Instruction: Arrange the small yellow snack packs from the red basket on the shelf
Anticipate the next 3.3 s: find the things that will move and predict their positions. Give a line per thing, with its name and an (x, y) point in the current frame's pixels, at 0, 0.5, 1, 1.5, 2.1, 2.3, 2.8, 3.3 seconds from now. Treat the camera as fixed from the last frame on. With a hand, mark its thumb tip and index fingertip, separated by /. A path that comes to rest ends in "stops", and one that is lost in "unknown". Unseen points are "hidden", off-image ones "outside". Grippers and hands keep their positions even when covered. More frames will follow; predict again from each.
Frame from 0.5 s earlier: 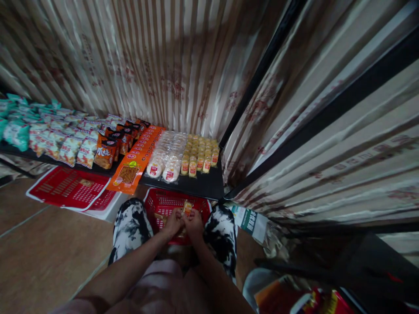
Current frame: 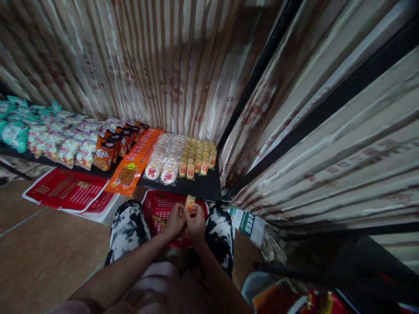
small yellow snack pack: (190, 203) (197, 191) (201, 179) (203, 175) (199, 170) stops
left hand: (185, 214)/(185, 211) (190, 202)/(192, 199) (193, 194)/(197, 184) (193, 192)/(198, 179) (190, 192)/(197, 180) (190, 191)/(197, 181) (190, 190)/(196, 181) (189, 192)/(195, 184)
right hand: (188, 209)/(192, 205) (194, 197)/(198, 193) (199, 184)/(204, 180) (201, 179)/(205, 175) (199, 174)/(202, 171) (199, 175)/(202, 171) (198, 177)/(200, 172) (198, 179)/(200, 173)

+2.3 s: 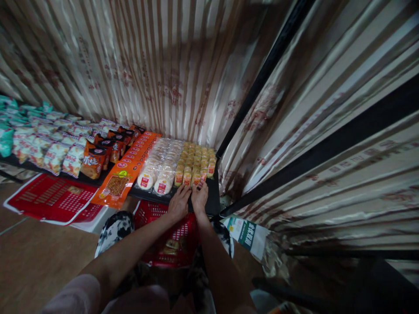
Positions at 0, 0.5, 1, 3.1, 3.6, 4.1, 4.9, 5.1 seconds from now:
small yellow snack pack: hidden hidden hidden hidden (164, 233) (169, 229) (172, 222) (175, 221)
left hand: (185, 204)/(193, 192) (185, 202)/(192, 192) (184, 205)/(191, 195) (159, 233)/(161, 232) (158, 232)/(159, 231) unknown

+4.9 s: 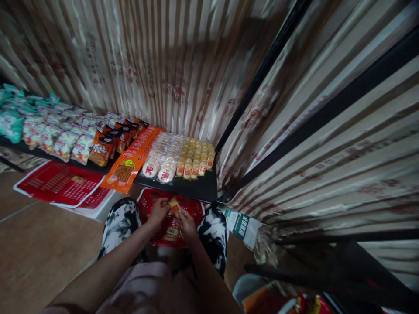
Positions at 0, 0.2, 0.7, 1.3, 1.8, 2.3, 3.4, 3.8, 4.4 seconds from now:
small yellow snack pack: (175, 206) (178, 205) (182, 202) (181, 209) (183, 199) (186, 190) (181, 170) stops
left hand: (170, 206)/(169, 201) (175, 208)/(174, 205) (181, 203)/(179, 202) (180, 207)/(176, 207) (181, 204)/(177, 203) (178, 197)/(178, 193) (177, 192)/(184, 181) (178, 191)/(183, 182) (180, 190)/(185, 180)
right hand: (179, 210)/(177, 210) (182, 207)/(178, 208) (184, 206)/(179, 207) (183, 208)/(182, 205) (185, 200)/(187, 195) (184, 194)/(185, 192) (182, 177)/(184, 174) (185, 178)/(183, 173) (187, 181)/(183, 174)

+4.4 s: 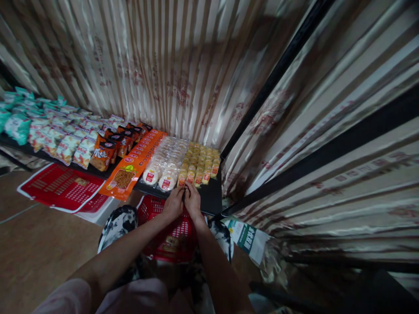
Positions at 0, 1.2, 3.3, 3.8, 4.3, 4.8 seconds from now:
left hand: (181, 200)/(187, 190) (176, 216)/(184, 205) (165, 233)/(168, 226) (166, 239)/(174, 222) (166, 244)/(176, 229) (164, 236)/(170, 222)
right hand: (189, 191)/(184, 183) (187, 199)/(182, 193) unknown

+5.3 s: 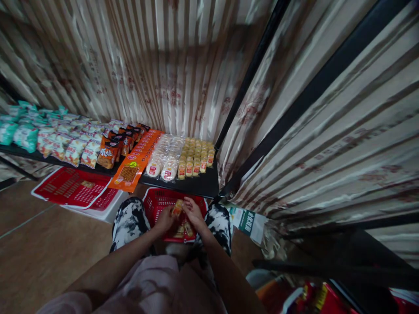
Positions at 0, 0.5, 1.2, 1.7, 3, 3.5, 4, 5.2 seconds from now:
small yellow snack pack: (177, 208) (189, 193) (204, 179) (207, 171) (204, 167) stops
left hand: (175, 215)/(178, 209) (185, 200)/(186, 194) (193, 188)/(199, 182) (195, 184)/(202, 175) (201, 184)/(205, 174) stops
right hand: (181, 206)/(182, 200) (189, 199)/(189, 195) (201, 183)/(206, 178) (205, 174)/(211, 170) (206, 175)/(207, 169) stops

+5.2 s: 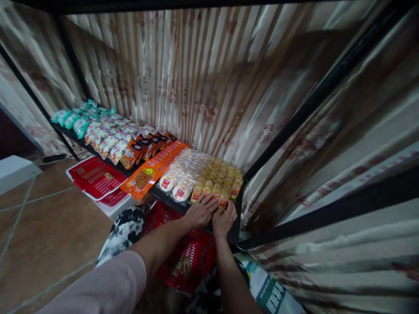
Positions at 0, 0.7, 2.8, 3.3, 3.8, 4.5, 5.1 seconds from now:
small yellow snack pack: hidden hidden hidden hidden (171, 245) (177, 245) (187, 235)

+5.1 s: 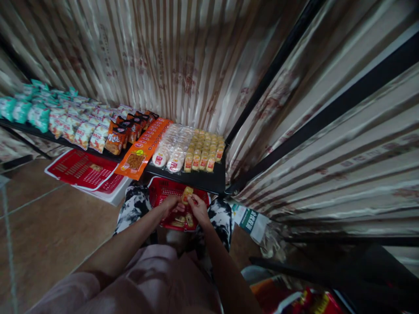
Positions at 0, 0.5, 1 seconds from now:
small yellow snack pack: (187, 194) (191, 191) (195, 182)
left hand: (183, 199)/(185, 202) (188, 198)/(187, 200) (192, 190)/(192, 190)
right hand: (188, 197)/(186, 196) (191, 194)/(189, 192) (194, 190)/(194, 185)

